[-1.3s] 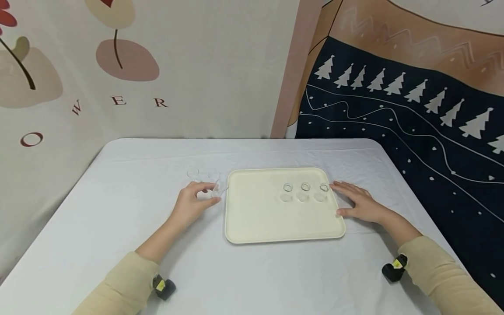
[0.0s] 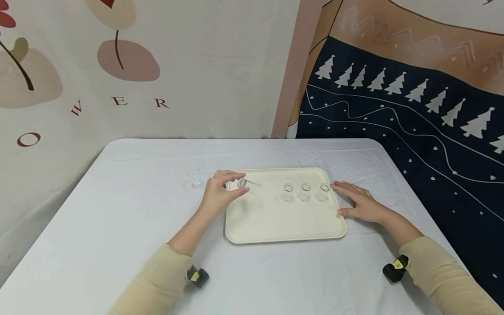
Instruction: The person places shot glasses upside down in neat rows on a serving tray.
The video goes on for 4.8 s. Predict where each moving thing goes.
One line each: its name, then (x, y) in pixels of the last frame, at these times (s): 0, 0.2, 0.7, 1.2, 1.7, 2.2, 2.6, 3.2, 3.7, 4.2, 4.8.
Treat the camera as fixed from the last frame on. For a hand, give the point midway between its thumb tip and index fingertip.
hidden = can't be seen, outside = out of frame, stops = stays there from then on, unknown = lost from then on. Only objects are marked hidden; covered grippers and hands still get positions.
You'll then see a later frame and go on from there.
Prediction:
clear shot glass: (247, 186) (254, 188) (263, 189) (269, 192) stops
left hand: (239, 182) (247, 182) (259, 184) (267, 187) (270, 188) (267, 187) (258, 186) (230, 185) (202, 178) (184, 173) (181, 175)

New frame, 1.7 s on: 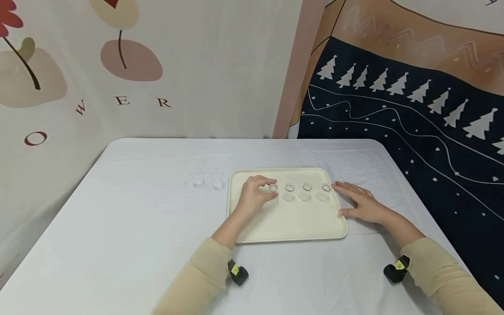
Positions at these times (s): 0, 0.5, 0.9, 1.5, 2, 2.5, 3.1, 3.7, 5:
left hand: (271, 188) (268, 186) (259, 186) (231, 184) (204, 178) (185, 172) (183, 174) (189, 179) (188, 178)

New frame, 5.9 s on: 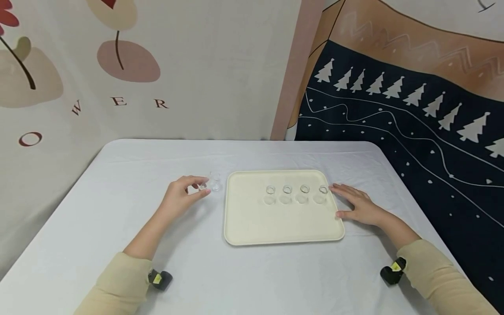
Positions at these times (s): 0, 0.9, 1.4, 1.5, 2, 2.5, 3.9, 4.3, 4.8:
clear shot glass: (206, 183) (224, 182) (242, 188) (244, 190) (252, 194) stops
left hand: (201, 186) (216, 179) (236, 183) (240, 184) (249, 190) (249, 192) (207, 174) (203, 176) (206, 181)

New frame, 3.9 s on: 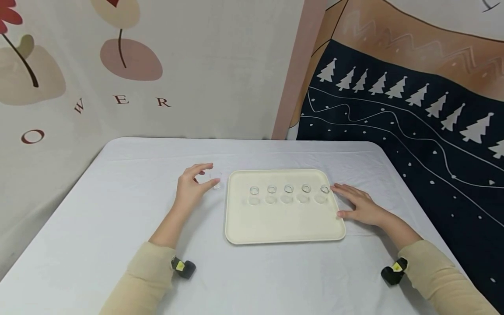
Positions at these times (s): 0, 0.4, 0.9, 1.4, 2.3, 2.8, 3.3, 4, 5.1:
left hand: (208, 173) (204, 175) (208, 180) (209, 183) (209, 181) (207, 180) (206, 179) (213, 178) unknown

